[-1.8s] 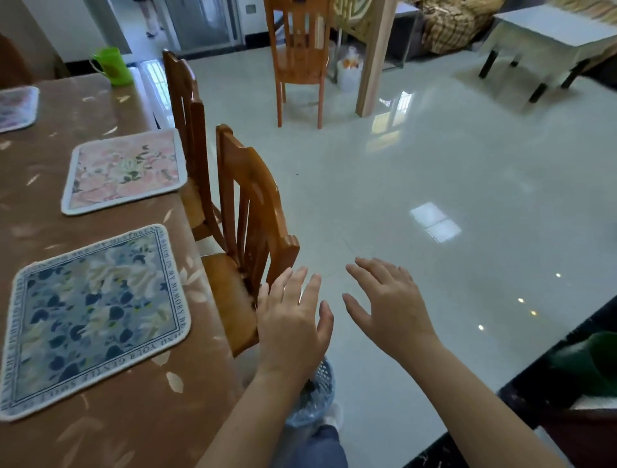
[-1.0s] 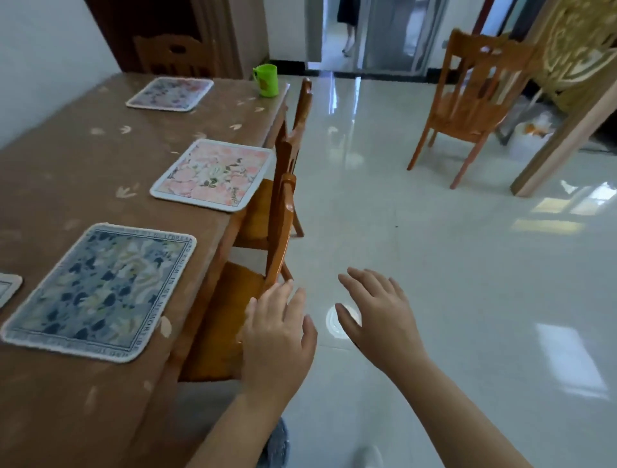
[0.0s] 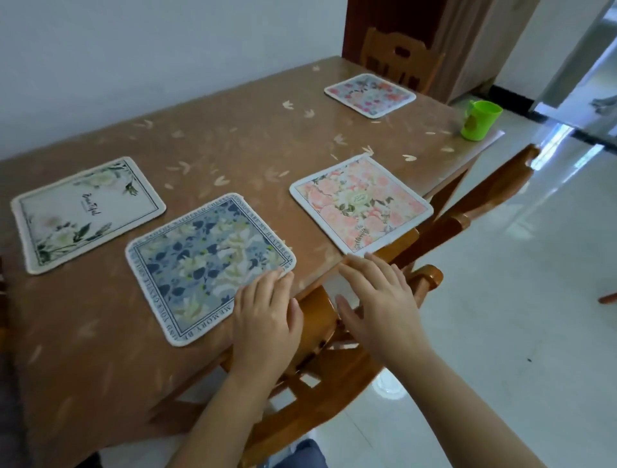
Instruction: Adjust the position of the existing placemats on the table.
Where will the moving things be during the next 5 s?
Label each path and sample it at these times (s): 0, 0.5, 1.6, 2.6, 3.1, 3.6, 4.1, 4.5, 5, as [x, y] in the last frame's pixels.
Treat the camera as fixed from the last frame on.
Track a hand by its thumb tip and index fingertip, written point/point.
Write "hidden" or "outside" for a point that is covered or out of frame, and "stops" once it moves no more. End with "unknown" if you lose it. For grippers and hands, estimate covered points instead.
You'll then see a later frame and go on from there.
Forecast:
blue floral placemat with lettered border: [210, 262] [210, 262] [212, 256] [235, 251] [252, 242] stops
left hand: [290, 305]/[287, 279] [262, 289]/[260, 272] [245, 295]/[239, 288] [271, 290]/[266, 286] [279, 297]/[273, 291] [271, 301]/[268, 296] [271, 301]/[267, 300] stops
right hand: [337, 296]/[337, 265] [291, 262]/[283, 242] [271, 286]/[266, 274] [297, 268]/[299, 263] [316, 269]/[316, 262] [314, 268]/[316, 262] stops

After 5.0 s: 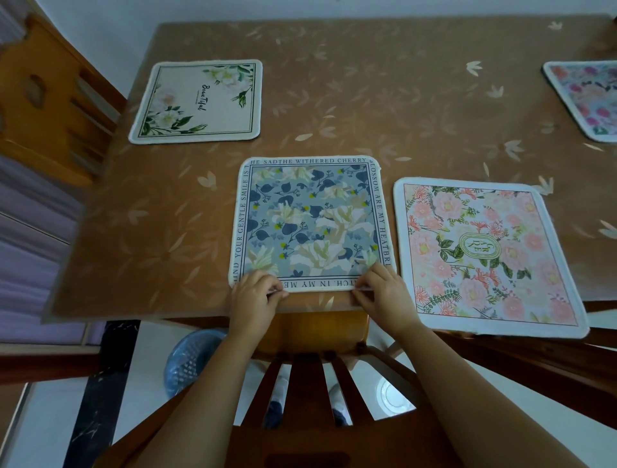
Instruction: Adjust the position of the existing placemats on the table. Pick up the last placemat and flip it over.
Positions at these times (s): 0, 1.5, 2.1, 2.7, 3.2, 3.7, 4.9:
pink floral placemat with green emblem: [480, 246] [480, 246] [480, 246] [480, 246] [479, 246] [478, 246] [534, 216]
left hand: [286, 294]/[280, 292] [299, 206]/[288, 184] [308, 265]/[294, 241] [419, 271]/[413, 240] [493, 312]/[470, 270] [501, 330]/[480, 278] [546, 218]/[542, 214]
right hand: [356, 291]/[360, 286] [313, 208]/[323, 181] [329, 274]/[340, 241] [456, 267]/[453, 237] [519, 316]/[503, 272] [525, 332]/[505, 281] outside

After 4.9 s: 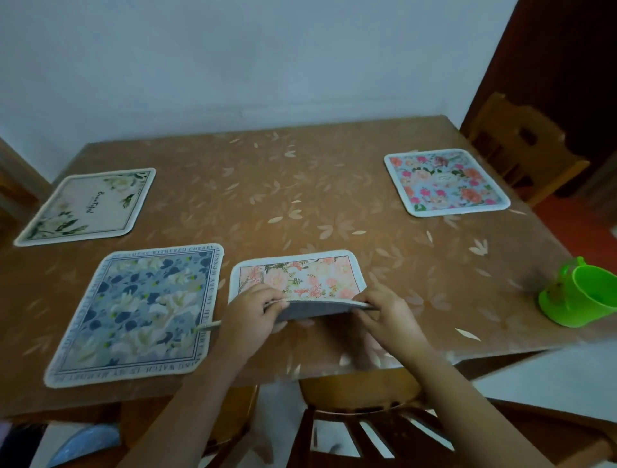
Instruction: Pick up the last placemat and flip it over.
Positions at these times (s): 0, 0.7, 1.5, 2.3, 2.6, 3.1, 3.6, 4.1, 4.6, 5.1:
pink floral placemat with green emblem: [299, 294] [340, 280] [358, 273] [371, 269] [371, 268] [353, 272] [355, 276] [355, 280] stops
left hand: [284, 299]/[284, 295] [353, 325]/[356, 315] [380, 333]/[384, 325] [376, 331]/[374, 320] [356, 329]/[353, 320] [351, 337]/[346, 336] [337, 345]/[334, 341] [336, 351]/[334, 349] stops
right hand: [357, 307]/[355, 303] [403, 305]/[395, 302] [412, 323]/[407, 318] [422, 334]/[421, 333] [419, 338]/[417, 331] [415, 331]/[410, 325] [413, 340]/[413, 332] [415, 347]/[416, 338] stops

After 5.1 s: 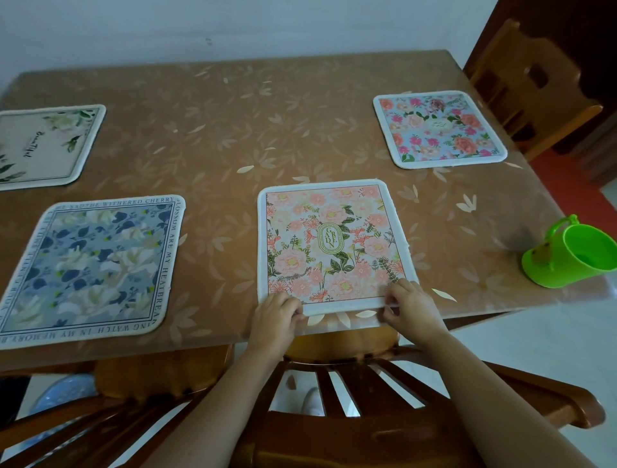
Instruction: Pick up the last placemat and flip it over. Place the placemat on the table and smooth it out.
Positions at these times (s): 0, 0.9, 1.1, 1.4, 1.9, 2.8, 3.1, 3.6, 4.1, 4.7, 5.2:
left hand: [301, 310]/[299, 311] [306, 312]/[298, 312] [299, 303]/[289, 283] [304, 290]/[294, 258] [310, 237]/[303, 214] [309, 246]/[294, 217] [311, 277]/[298, 245] [202, 289]/[192, 262] [87, 322]/[82, 292] [77, 339]/[76, 310] [80, 344]/[79, 326]
right hand: [386, 309]/[389, 302] [384, 310]/[388, 301] [370, 304]/[376, 279] [342, 293]/[355, 255] [323, 233]/[332, 202] [338, 235]/[356, 210] [337, 265]/[358, 239] [244, 283]/[264, 253] [126, 313]/[152, 275] [106, 330]/[128, 292] [109, 342]/[114, 322]

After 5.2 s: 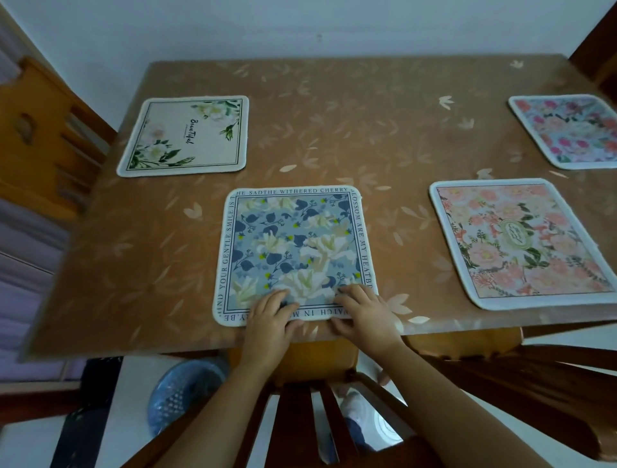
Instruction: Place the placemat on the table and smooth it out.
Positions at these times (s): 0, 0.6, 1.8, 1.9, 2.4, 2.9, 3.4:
blue floral placemat with lettered border: [293, 250] [294, 250] [306, 249] stops
left hand: [299, 325]/[293, 308] [289, 326]/[290, 321] [317, 315]/[307, 280] [322, 309]/[311, 273] [305, 230]/[297, 207] [301, 250]/[286, 225] [303, 311]/[293, 290]
right hand: [335, 325]/[337, 305] [349, 328]/[347, 316] [339, 314]/[339, 286] [326, 311]/[332, 275] [314, 229]/[319, 203] [319, 245]/[326, 216] [327, 311]/[335, 274]

